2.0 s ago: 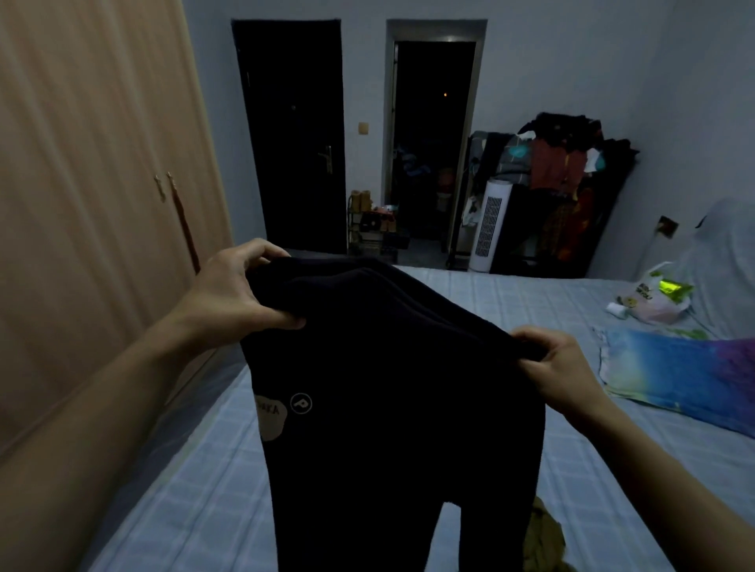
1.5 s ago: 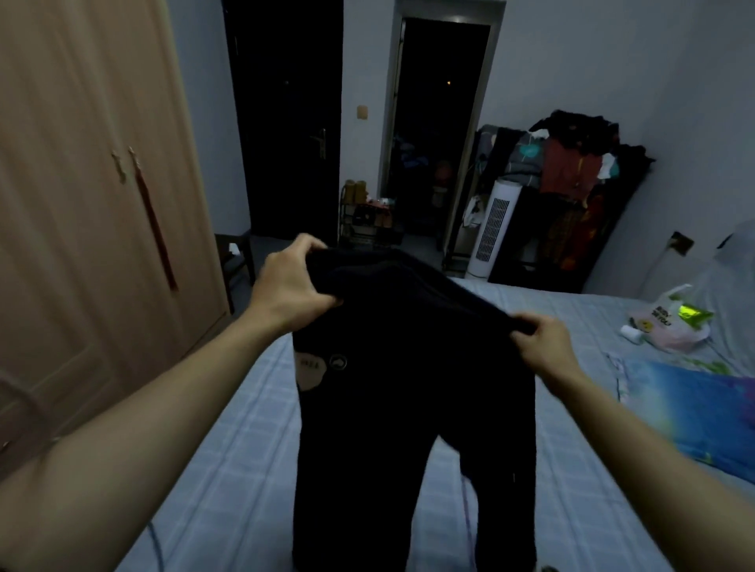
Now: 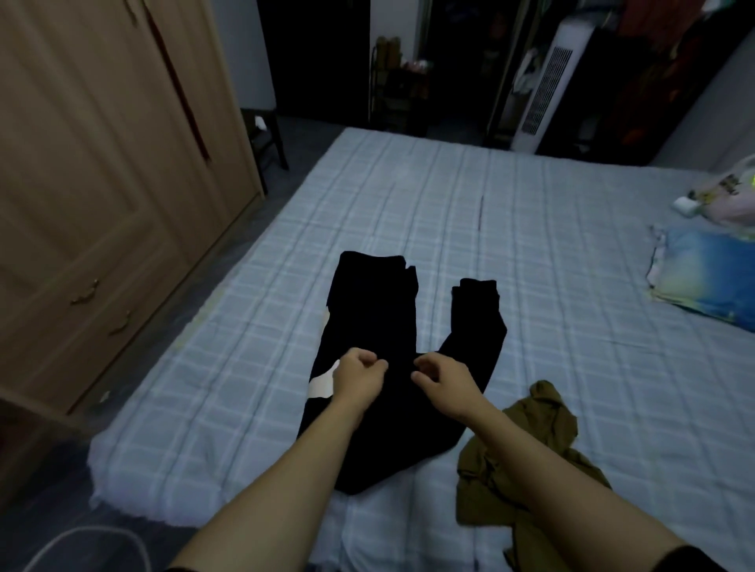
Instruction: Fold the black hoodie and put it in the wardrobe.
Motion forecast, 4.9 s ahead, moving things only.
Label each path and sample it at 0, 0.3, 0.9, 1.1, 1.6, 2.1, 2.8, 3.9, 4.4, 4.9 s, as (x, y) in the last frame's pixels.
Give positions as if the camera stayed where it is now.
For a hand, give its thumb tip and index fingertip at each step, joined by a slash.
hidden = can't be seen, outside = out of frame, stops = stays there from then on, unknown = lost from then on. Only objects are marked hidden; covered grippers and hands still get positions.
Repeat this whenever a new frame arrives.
black pants with white patches: (395, 413) (395, 413) (395, 413) (395, 413) (395, 413) (395, 413) (450, 409) (439, 429) (452, 403) (460, 405)
left hand: (383, 360)/(378, 358) (388, 341)/(382, 337) (351, 297)/(348, 293) (356, 291)/(353, 288) (410, 291)/(408, 288) (458, 303)/(449, 295) (484, 291)/(484, 285) (500, 326)/(500, 322) (522, 294)/(517, 297) (513, 309)/(515, 303)
right hand: (413, 372)/(414, 360) (416, 358)/(420, 346) (408, 313)/(412, 312) (409, 307)/(413, 306) (455, 300)/(458, 298) (502, 302)/(502, 294) (515, 304)/(517, 309) (519, 335)/(526, 340) (512, 295)/(505, 296) (541, 302)/(544, 301)

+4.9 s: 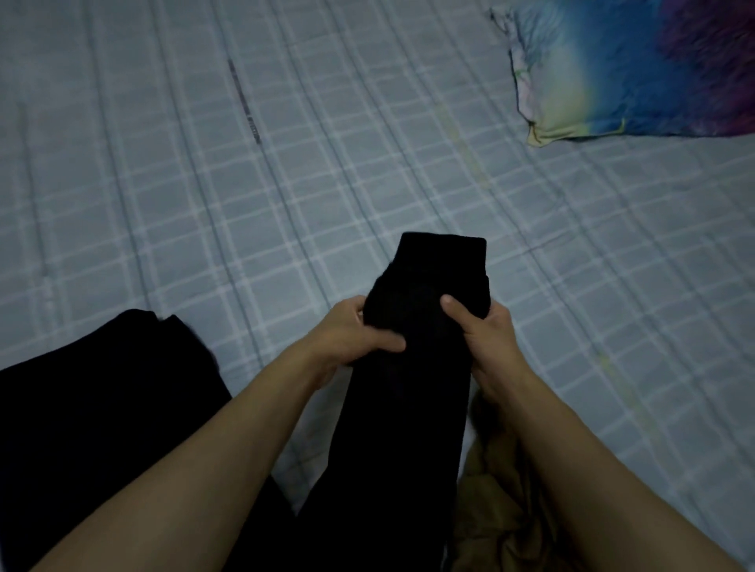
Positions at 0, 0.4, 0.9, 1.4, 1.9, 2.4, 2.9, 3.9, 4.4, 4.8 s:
black pants with white patches: (389, 472) (379, 471) (370, 516) (385, 463) (338, 520) (233, 497) (251, 474) (227, 515) (229, 506) (196, 520)
left hand: (402, 349)/(396, 316) (387, 332)/(368, 331) (395, 405)/(382, 363) (453, 338)/(441, 318) (352, 360)/(344, 310) (11, 492)/(21, 470) (144, 549)/(128, 498) outside outside outside
right hand: (441, 298)/(443, 288) (475, 295)/(481, 295) (420, 366)/(437, 328) (452, 333)/(454, 320) (335, 377)/(315, 335) (59, 514)/(55, 461) outside/(176, 541) outside outside outside

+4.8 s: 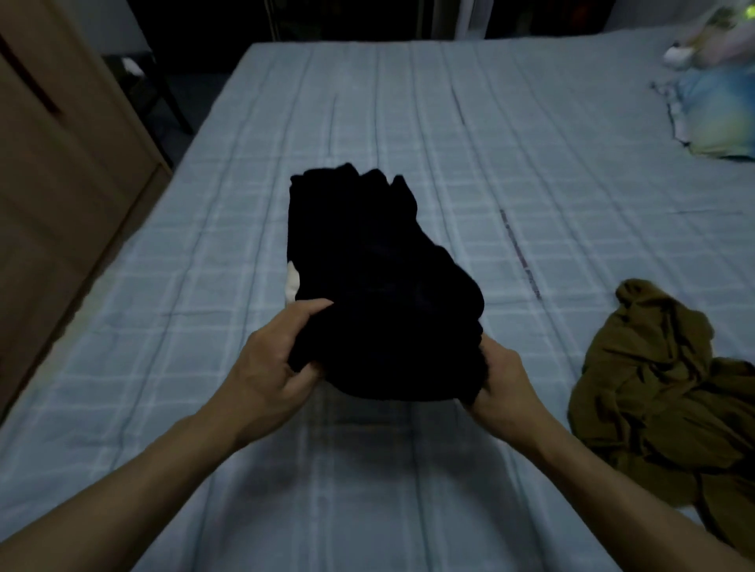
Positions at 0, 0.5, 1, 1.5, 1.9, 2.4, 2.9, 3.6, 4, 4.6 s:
black pants with white patches: (380, 295) (352, 180) (352, 215) (356, 208) (362, 218) (357, 197) (356, 184) hidden hidden hidden
left hand: (335, 347)/(339, 304) (298, 137)/(294, 126) (345, 209)/(343, 188) (345, 218)/(342, 193) (328, 306)/(340, 251) (322, 247)/(331, 211) (299, 234)/(320, 196) unknown
right hand: (458, 372)/(446, 348) (394, 137)/(406, 145) (358, 207)/(366, 189) (366, 211)/(371, 189) (383, 292)/(380, 225) (409, 255)/(402, 215) (415, 251)/(403, 203) unknown

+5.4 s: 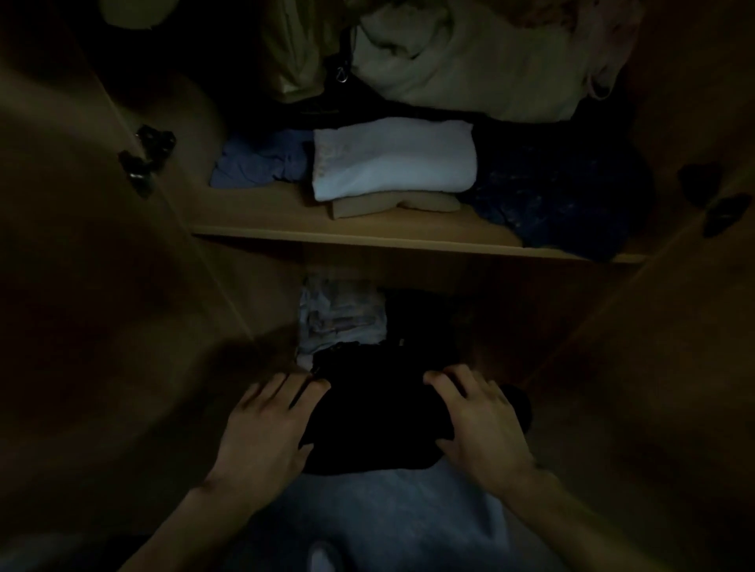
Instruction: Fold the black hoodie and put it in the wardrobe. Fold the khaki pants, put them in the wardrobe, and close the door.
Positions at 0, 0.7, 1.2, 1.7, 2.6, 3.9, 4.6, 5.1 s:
black pants with white patches: (377, 419) (361, 395) (350, 357) (348, 350) (350, 347) (350, 347) (350, 347) hidden
left hand: (303, 479)/(324, 397) (330, 405)/(337, 375) (343, 340)/(338, 329) (348, 356)/(343, 339) (347, 371)/(338, 361) outside/(371, 508) unknown
right hand: (436, 464)/(425, 386) (389, 399)/(381, 371) (359, 339)/(366, 323) (352, 357)/(359, 340) (360, 372)/(364, 351) outside unknown

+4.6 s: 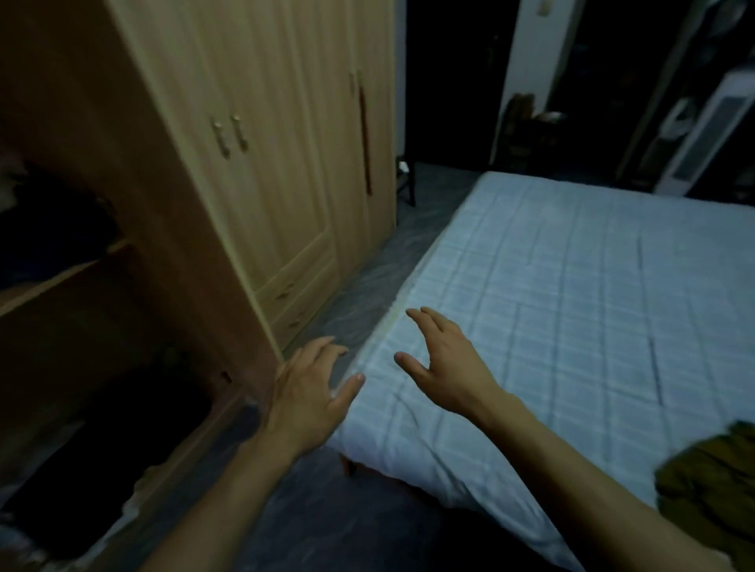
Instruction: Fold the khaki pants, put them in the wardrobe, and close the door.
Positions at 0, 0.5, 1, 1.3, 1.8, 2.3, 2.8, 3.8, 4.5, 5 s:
khaki pants: (714, 495) (714, 495) (714, 495) (714, 495) (714, 495) (714, 495) (728, 515) (724, 518) outside (744, 355)
left hand: (363, 375)/(348, 350) (686, 392)/(656, 366) outside outside outside outside outside outside outside (726, 289)/(715, 289)
right hand: (396, 349)/(410, 303) (740, 405)/outside outside outside outside outside outside outside outside outside

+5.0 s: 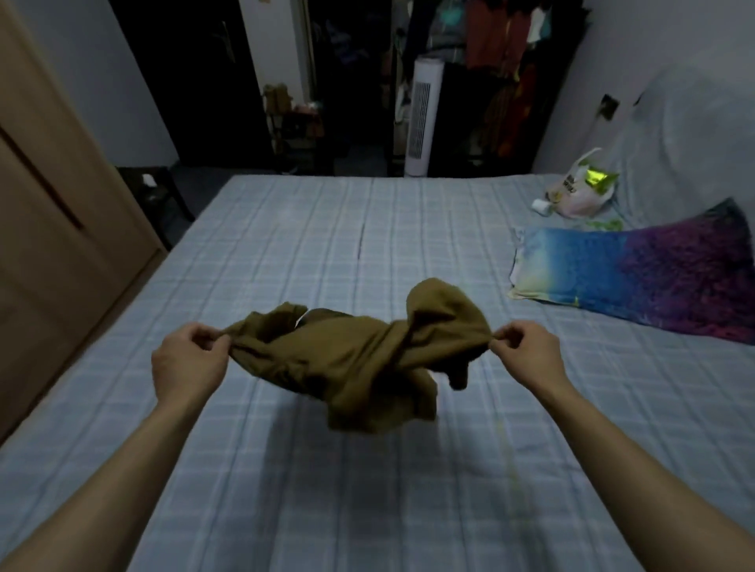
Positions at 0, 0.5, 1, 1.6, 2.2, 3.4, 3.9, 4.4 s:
khaki pants: (360, 356) (324, 434) (324, 434) (334, 447) (327, 447) (167, 327) (34, 447) outside
left hand: (227, 334)/(220, 336) (238, 355)/(236, 356) (296, 383)/(296, 381) (360, 369)/(361, 363) (337, 367)/(340, 368) outside outside unknown
right hand: (493, 342)/(496, 341) (380, 379)/(387, 373) (391, 405)/(400, 402) (390, 405)/(398, 401) (372, 408)/(379, 397) (223, 331)/(221, 306) (178, 289)/(169, 290) unknown

